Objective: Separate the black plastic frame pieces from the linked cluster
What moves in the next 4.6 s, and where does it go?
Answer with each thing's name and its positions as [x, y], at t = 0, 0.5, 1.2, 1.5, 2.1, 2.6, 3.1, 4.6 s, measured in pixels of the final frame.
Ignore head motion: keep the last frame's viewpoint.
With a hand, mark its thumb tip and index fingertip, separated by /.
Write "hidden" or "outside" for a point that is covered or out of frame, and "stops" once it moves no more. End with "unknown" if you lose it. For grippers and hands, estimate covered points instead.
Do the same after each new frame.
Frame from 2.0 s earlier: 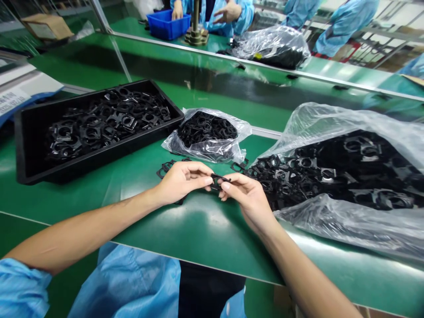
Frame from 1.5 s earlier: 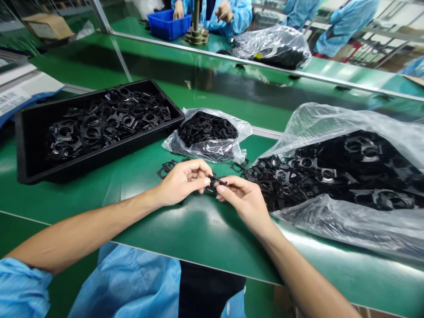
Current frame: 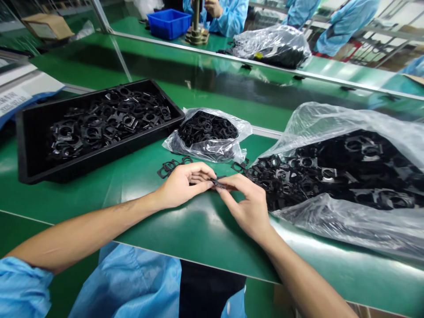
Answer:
left hand: [215, 184]/[215, 179] [217, 185]/[215, 183] [222, 187]/[215, 189] [220, 186]/[216, 187] [219, 189]/[212, 188] [217, 180]/[215, 178] [218, 176]/[213, 176] [216, 184]/[212, 175]
right hand: [218, 186]/[215, 185] [219, 184]/[217, 185] [222, 182]/[224, 189] [221, 183]/[224, 192] [220, 184]/[219, 182] [221, 182]/[222, 181] [222, 178]/[223, 178] [219, 182]/[221, 174]

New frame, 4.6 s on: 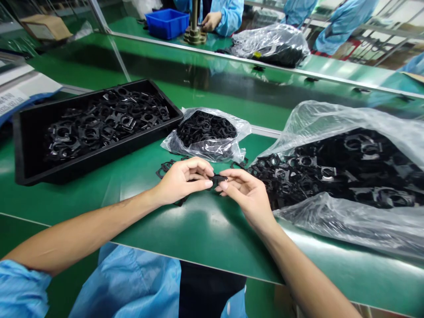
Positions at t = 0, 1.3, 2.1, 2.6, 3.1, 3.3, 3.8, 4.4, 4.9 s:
black plastic frame piece: hidden hidden [224, 186] [224, 186] [219, 192] [218, 190] [219, 190] [218, 180] [225, 174]
left hand: [214, 184]/[210, 175] [185, 128]/[182, 125] [212, 191]/[213, 186] [211, 192]/[210, 188] [207, 178]/[208, 179] [206, 175]/[207, 177] [203, 170]/[209, 173] [211, 179]/[214, 179] [207, 172]/[214, 166]
right hand: [218, 181]/[219, 174] [230, 173]/[230, 180] [219, 191]/[220, 184] [221, 189]/[220, 181] [222, 185]/[221, 188] [224, 184]/[218, 183] [224, 184]/[223, 188] [218, 177]/[217, 181] [226, 171]/[231, 176]

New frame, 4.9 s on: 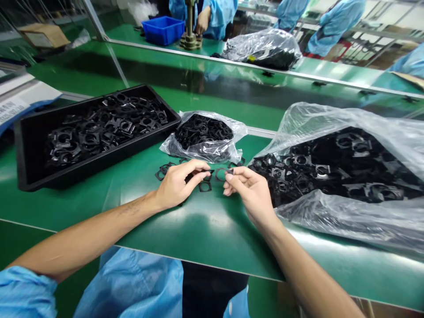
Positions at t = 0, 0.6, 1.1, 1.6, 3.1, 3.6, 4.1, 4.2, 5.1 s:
black plastic frame piece: [223, 175] [217, 179] [217, 181] [217, 181] [217, 181] [217, 179] [214, 181] stops
left hand: [205, 173]/[212, 167] [209, 179]/[211, 178] [210, 183]/[214, 179] [211, 184]/[215, 181] [211, 184]/[217, 179] [210, 181]/[214, 169] [210, 178]/[211, 176] [211, 178]/[210, 178] [209, 177]/[206, 179]
right hand: [223, 171]/[228, 177] [216, 177]/[217, 178] [217, 179]/[219, 181] [217, 178]/[220, 182] [218, 176]/[220, 183] [216, 181]/[219, 179] [214, 183]/[216, 181] stops

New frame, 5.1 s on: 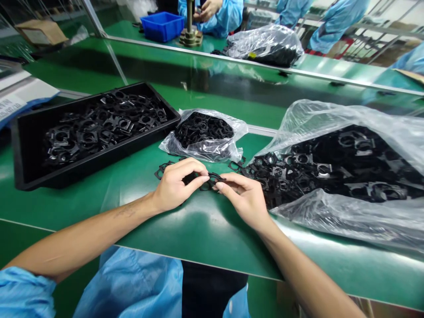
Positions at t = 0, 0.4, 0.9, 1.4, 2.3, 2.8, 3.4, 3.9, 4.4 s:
left hand: [209, 175]/[206, 178] [208, 173]/[205, 173] [209, 177]/[206, 179] [207, 180]/[216, 183] [209, 177]/[209, 179] [212, 176]/[207, 175] [215, 181]/[212, 186] [216, 183]/[209, 186] [214, 186]/[211, 189]
right hand: [215, 182]/[215, 178] [216, 182]/[213, 180] [215, 180]/[211, 182] [217, 176]/[213, 181] [220, 180]/[214, 179] [216, 181]/[212, 186] [216, 182]/[218, 186] [219, 183]/[219, 188] [219, 186]/[219, 193]

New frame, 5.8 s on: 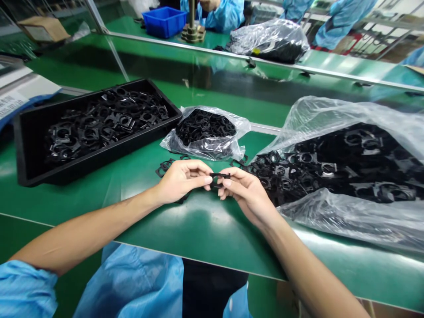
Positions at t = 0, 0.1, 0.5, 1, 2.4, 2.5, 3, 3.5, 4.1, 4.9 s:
left hand: [217, 179]/[211, 177] [218, 178]/[211, 176] [217, 179]/[209, 175] [217, 184]/[210, 177] [216, 176]/[210, 176] [216, 176]/[210, 176] [218, 179]/[209, 182] [219, 183]/[208, 189] [218, 181]/[214, 182] [216, 180]/[214, 177]
right hand: [220, 179]/[220, 174] [219, 180]/[219, 174] [219, 179]/[221, 175] [220, 178]/[220, 175] [216, 181]/[215, 180] [216, 180]/[213, 183] [218, 177]/[217, 184] [220, 179]/[219, 188] [222, 178]/[222, 188] [220, 176]/[219, 184]

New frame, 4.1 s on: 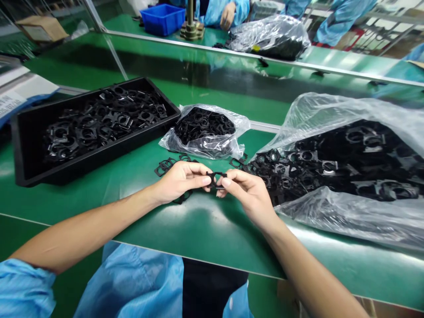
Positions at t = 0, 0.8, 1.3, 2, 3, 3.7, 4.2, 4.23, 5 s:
left hand: [217, 179]/[213, 180] [215, 178]/[213, 176] [215, 185]/[210, 182] [212, 188]/[208, 186] [216, 175]/[211, 174] stops
right hand: [221, 176]/[221, 187] [218, 175]/[218, 182] [213, 181]/[216, 181] [213, 182]/[216, 184] [218, 176]/[216, 181] [216, 180]/[218, 175] [219, 174]/[219, 175] stops

